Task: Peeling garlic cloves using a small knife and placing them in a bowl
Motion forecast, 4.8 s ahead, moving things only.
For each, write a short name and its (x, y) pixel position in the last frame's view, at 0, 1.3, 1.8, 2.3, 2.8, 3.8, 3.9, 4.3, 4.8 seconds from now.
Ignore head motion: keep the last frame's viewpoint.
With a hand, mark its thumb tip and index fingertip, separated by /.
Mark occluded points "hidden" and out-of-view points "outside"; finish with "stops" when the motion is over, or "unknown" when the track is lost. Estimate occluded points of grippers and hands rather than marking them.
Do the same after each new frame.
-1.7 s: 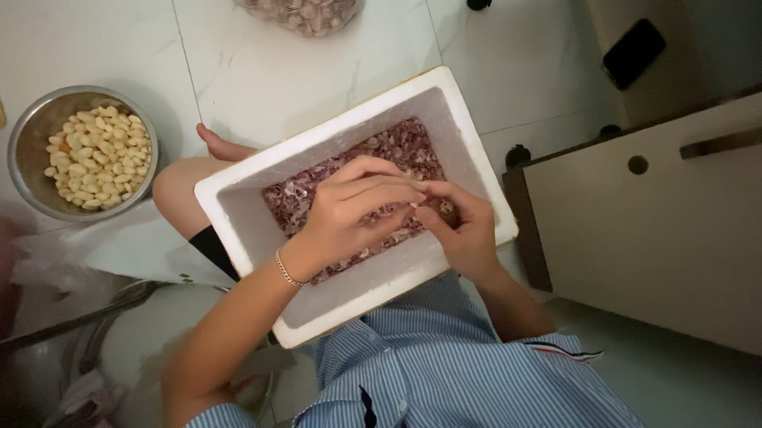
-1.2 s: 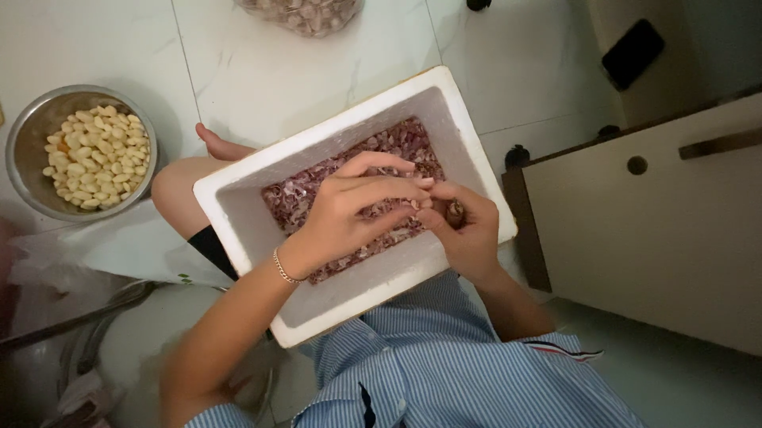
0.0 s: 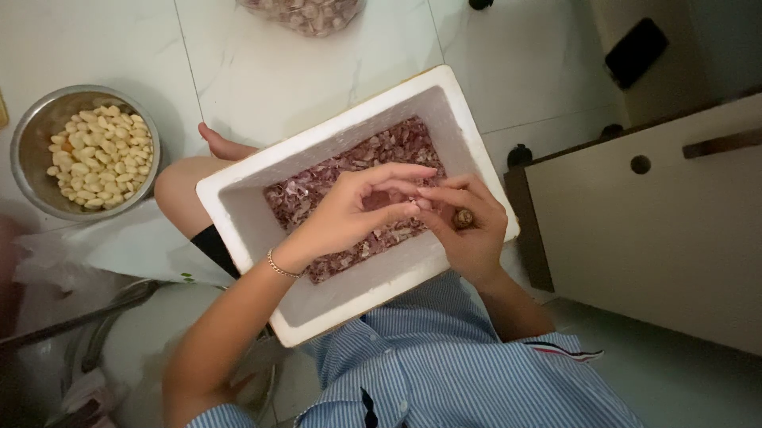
small wooden-handled knife: (462, 218) (425, 196) (425, 196) (425, 194) (428, 195) (432, 191) (432, 193) (426, 193) (447, 204)
garlic clove: (417, 203) (407, 176) (408, 177) (408, 178) (408, 176) (409, 175) (409, 174) (407, 179) hidden
left hand: (421, 211)/(434, 170) (400, 186)/(417, 152) (401, 186)/(417, 148) (404, 187)/(419, 157) (405, 185)/(419, 160) (406, 179)/(420, 159) (404, 180)/(417, 161) (405, 185)/(414, 170) (401, 181)/(413, 182)
right hand: (411, 205)/(419, 192) (432, 205)/(425, 175) (432, 206)/(416, 179) (431, 203)/(415, 179) (433, 203)/(423, 179) (439, 199)/(427, 176) (437, 201)/(429, 174) (433, 199)/(422, 176) (441, 198)/(427, 178)

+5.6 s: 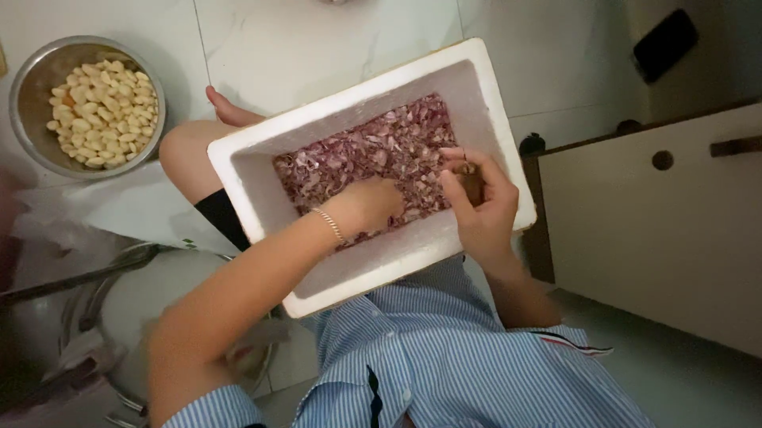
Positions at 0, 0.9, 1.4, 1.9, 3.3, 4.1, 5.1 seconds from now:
small wooden-handled knife: (469, 181) (472, 178) (471, 176) (476, 179) (447, 189) (489, 179) (493, 172)
garlic clove: hidden hidden hidden hidden (428, 176) (456, 172) (475, 161)
left hand: (388, 212)/(390, 215) (373, 203)/(374, 211) (376, 198)/(374, 206) (381, 179)/(382, 181) (425, 171)/(443, 132) (357, 178)/(352, 184) (393, 193)/(385, 194)
right hand: (443, 174)/(445, 153) (444, 168)/(445, 152) (444, 168)/(445, 150) (446, 169)/(449, 152) (419, 181)/(419, 162) (469, 168)/(442, 151) (481, 158)/(463, 149)

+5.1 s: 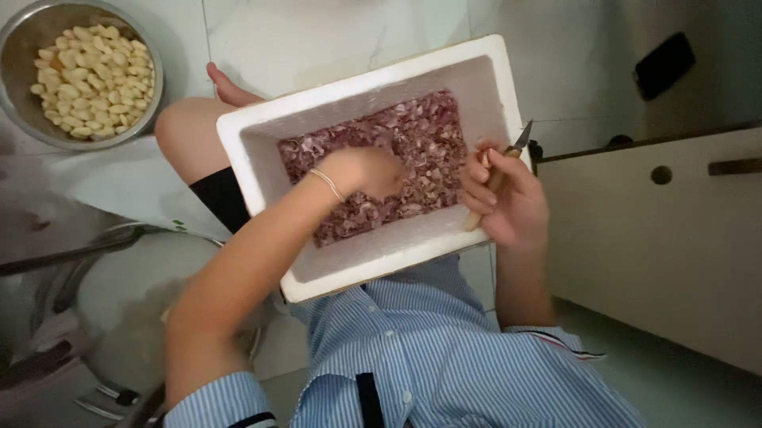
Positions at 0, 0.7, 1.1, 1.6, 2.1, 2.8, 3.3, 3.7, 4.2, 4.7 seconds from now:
white foam box of garlic skins: (376, 165) (376, 165) (376, 165) (376, 165) (376, 165) (376, 165) (375, 177) (394, 168) (397, 162) (410, 150)
small wooden-handled knife: (502, 170) (493, 172) (496, 174) (497, 175) (504, 175) (516, 176) (641, 197) (634, 193) (626, 188) (619, 182)
garlic clove: (486, 158) (474, 160) (477, 155) (478, 158) (467, 162) (483, 160) (631, 166) hidden hidden hidden
left hand: (396, 185)/(387, 186) (396, 154)/(417, 130) (383, 147)/(380, 146) (379, 150)/(393, 130) (371, 153)/(397, 131) (387, 88)/(407, 51) (379, 95)/(390, 69) (415, 76)/(425, 47) (428, 66)/(445, 47) (533, 83)/(590, 8)
right hand: (491, 156)/(475, 145) (481, 163)/(459, 144) (490, 150)/(457, 151) (492, 152)/(461, 152) (465, 170)/(467, 141) (482, 164)/(475, 141) (619, 173)/(624, 153) (517, 170)/(516, 170) (516, 178)/(523, 173) (603, 147)/(610, 137)

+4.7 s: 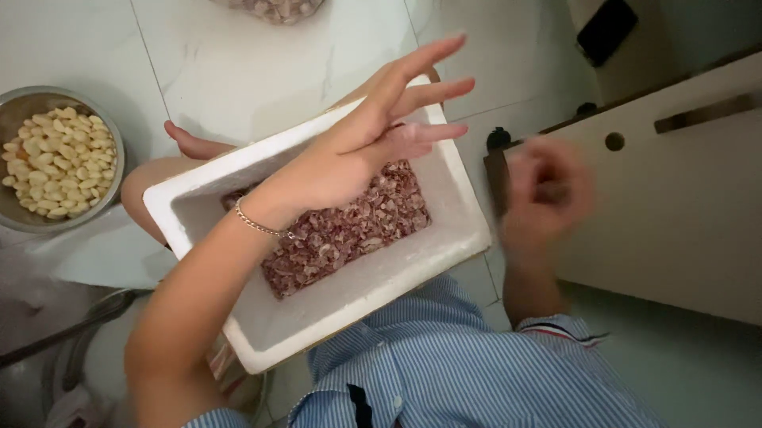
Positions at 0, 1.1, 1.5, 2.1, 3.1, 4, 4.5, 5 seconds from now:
small wooden-handled knife: (550, 190) (460, 209) (456, 205) (437, 183) (428, 180) (432, 177) (437, 181) (442, 181)
garlic clove: hidden (453, 175) (450, 174) (421, 157) (418, 160) (414, 155) stops
left hand: (423, 126)/(453, 50) (466, 194)/(473, 170) (451, 185)/(466, 162) (426, 179)/(430, 151) (420, 184)/(423, 163) (418, 172)/(419, 158) (414, 169)/(423, 142) (414, 168)/(426, 143)
right hand: (528, 157)/(531, 148) (468, 176)/(442, 178) (459, 175)/(432, 178) (438, 197)/(457, 151) (431, 191)/(432, 161) (443, 184)/(427, 161) (451, 178)/(434, 159) (449, 185)/(444, 160)

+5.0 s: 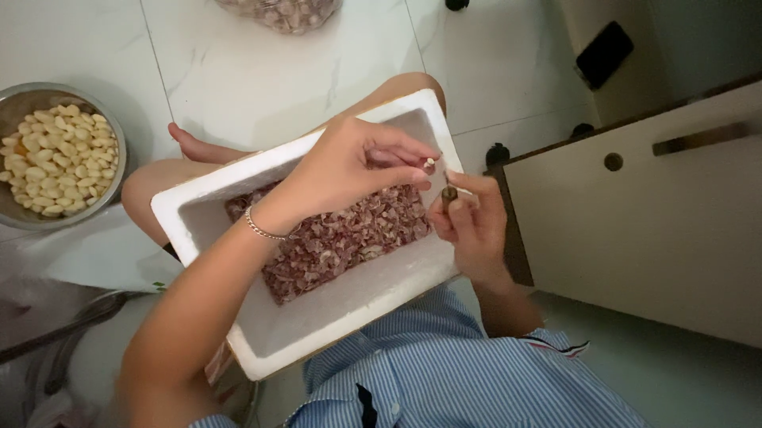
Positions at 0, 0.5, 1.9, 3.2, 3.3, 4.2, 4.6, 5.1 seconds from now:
small wooden-handled knife: (449, 194) (434, 194) (462, 181) (443, 194) (442, 194) (396, 233) (398, 236) (428, 195)
garlic clove: (429, 164) (426, 174) (418, 164) (424, 164) (424, 164) (406, 140) (405, 155) (410, 166)
left hand: (425, 180)/(437, 157) (425, 190)/(435, 171) (418, 173)/(426, 159) (428, 173)/(430, 165) (428, 171)/(429, 163) (404, 151)/(424, 142) (404, 167)/(422, 154) (408, 173)/(429, 159)
right hand: (456, 198)/(452, 173) (437, 204)/(448, 160) (470, 180)/(465, 154) (455, 191)/(442, 160) (456, 190)/(442, 160) (396, 234)/(375, 216) (384, 241)/(396, 231) (436, 207)/(445, 176)

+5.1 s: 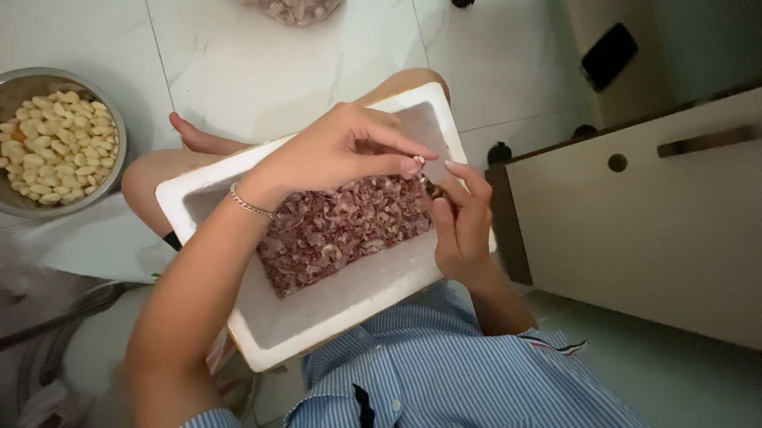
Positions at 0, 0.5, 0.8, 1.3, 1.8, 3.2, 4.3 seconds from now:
left hand: (417, 167)/(437, 154) (418, 176)/(427, 164) (419, 178)/(422, 169) (423, 176)/(425, 170) (425, 176)/(433, 166) (416, 192)/(431, 163) (416, 185)/(427, 166)
right hand: (441, 202)/(451, 172) (437, 198)/(433, 165) (443, 203)/(428, 174) (445, 198)/(430, 172) (449, 202)/(444, 167) (436, 201)/(425, 164) (431, 201)/(428, 168)

